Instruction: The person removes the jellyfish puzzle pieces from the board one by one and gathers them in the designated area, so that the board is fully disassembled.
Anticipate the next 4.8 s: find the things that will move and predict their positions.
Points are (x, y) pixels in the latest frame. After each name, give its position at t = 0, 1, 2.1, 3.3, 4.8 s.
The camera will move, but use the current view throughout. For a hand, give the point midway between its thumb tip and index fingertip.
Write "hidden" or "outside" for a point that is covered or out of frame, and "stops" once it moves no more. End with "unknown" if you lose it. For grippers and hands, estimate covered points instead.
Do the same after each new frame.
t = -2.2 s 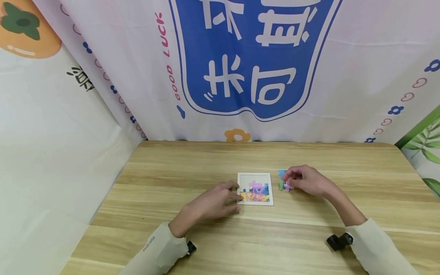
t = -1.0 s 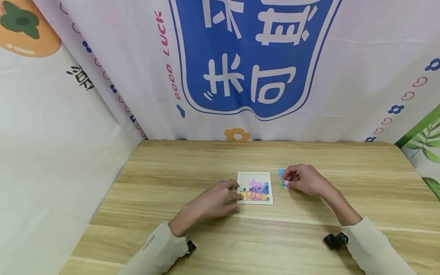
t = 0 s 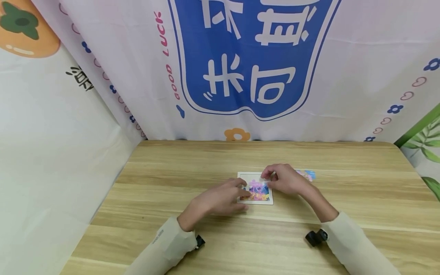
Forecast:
pink center puzzle piece: (256, 187) (255, 187) (254, 186) (271, 182) (299, 183)
right hand: (259, 182) (250, 186) (248, 181) (265, 178) (292, 179)

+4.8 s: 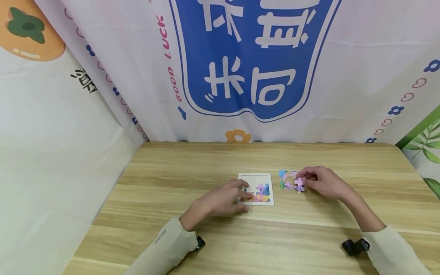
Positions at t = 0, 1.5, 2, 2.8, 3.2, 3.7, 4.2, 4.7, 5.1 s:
left hand: (245, 201) (245, 201) (250, 202) (256, 202) stops
right hand: (293, 180) (287, 182) (274, 183) (262, 184) (260, 187) (260, 187) (260, 183) (260, 182) (263, 180)

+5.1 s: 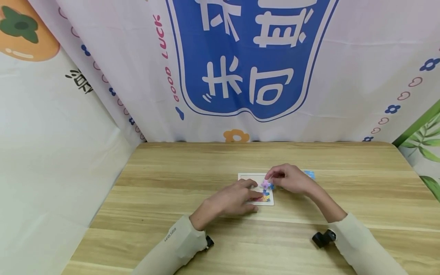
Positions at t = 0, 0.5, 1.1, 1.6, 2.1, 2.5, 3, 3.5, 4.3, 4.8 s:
pink and blue edge puzzle piece: (267, 185) (280, 186) (292, 186) (304, 186) (310, 186) (314, 185) (312, 186) (312, 186) hidden hidden
left hand: (255, 201) (254, 201) (254, 201) (254, 201) (254, 201) (255, 201) (254, 201) (255, 201) (254, 202) (244, 203)
right hand: (262, 180) (273, 181) (285, 181) (296, 182) (303, 182) (307, 182) (306, 186) (306, 185) (296, 182) (276, 183)

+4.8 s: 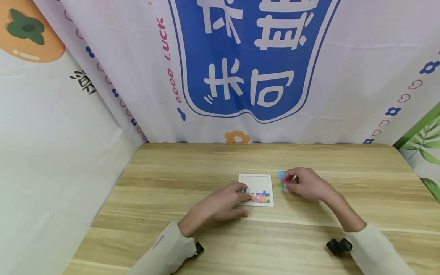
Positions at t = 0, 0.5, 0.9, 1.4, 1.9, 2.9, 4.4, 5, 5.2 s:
yellow corner puzzle piece: (246, 197) (246, 197) (246, 197) (246, 197) (245, 197) (246, 195) (278, 197) (289, 198) (288, 199)
right hand: (276, 184) (263, 186) (254, 188) (242, 192) (241, 196) (240, 190) (270, 190) (281, 192) (281, 193)

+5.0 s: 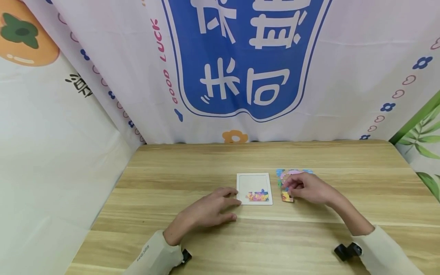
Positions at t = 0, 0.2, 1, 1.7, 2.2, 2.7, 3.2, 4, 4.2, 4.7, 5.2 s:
orange and pink edge puzzle piece: (254, 197) (254, 197) (254, 197) (254, 197) (254, 197) (254, 197) (255, 196) (254, 196) (254, 196) (261, 195) (272, 196)
right hand: (280, 190) (279, 191) (279, 194) (267, 192) (256, 192) (251, 193) (250, 195) (250, 194) (250, 191) (256, 191) (267, 191)

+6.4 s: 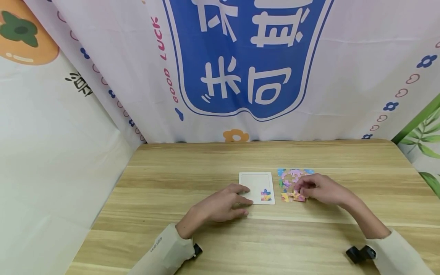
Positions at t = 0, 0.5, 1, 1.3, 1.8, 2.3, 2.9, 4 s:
right hand: (291, 192) (294, 193) (294, 197) (293, 197) (289, 196) (278, 195) (265, 192) (260, 195)

